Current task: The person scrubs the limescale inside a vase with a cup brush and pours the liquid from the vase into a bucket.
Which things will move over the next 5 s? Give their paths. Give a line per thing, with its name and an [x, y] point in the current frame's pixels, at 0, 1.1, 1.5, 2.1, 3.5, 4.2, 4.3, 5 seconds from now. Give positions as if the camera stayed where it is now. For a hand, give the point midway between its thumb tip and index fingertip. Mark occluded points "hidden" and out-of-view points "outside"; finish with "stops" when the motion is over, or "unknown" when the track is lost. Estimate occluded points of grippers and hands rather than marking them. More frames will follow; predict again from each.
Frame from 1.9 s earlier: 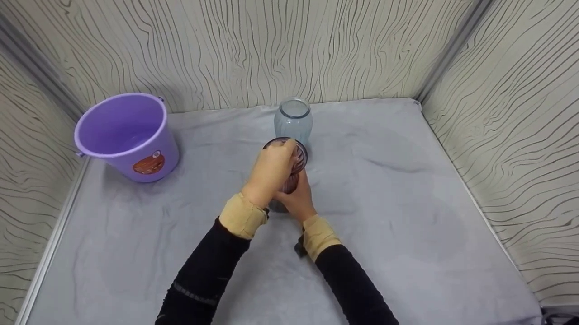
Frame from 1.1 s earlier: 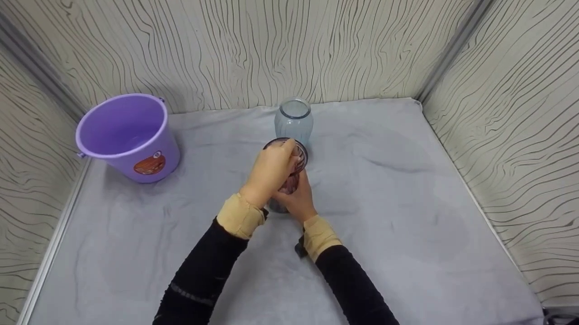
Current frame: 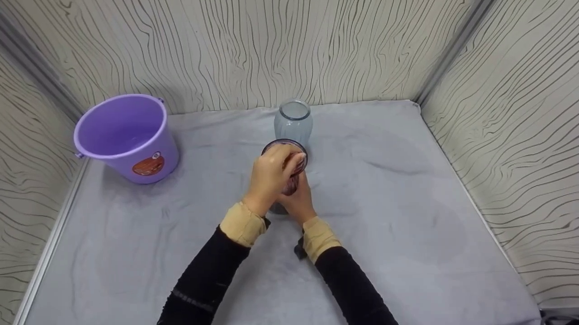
pink-handled cup brush with white sponge head: [290, 178] [283, 162] [278, 155] [267, 150] [240, 143] [234, 151] [233, 152] [227, 157]
left hand: [308, 163] [292, 149] [282, 138] [253, 128] [204, 134] [185, 151] [185, 154] [194, 173]

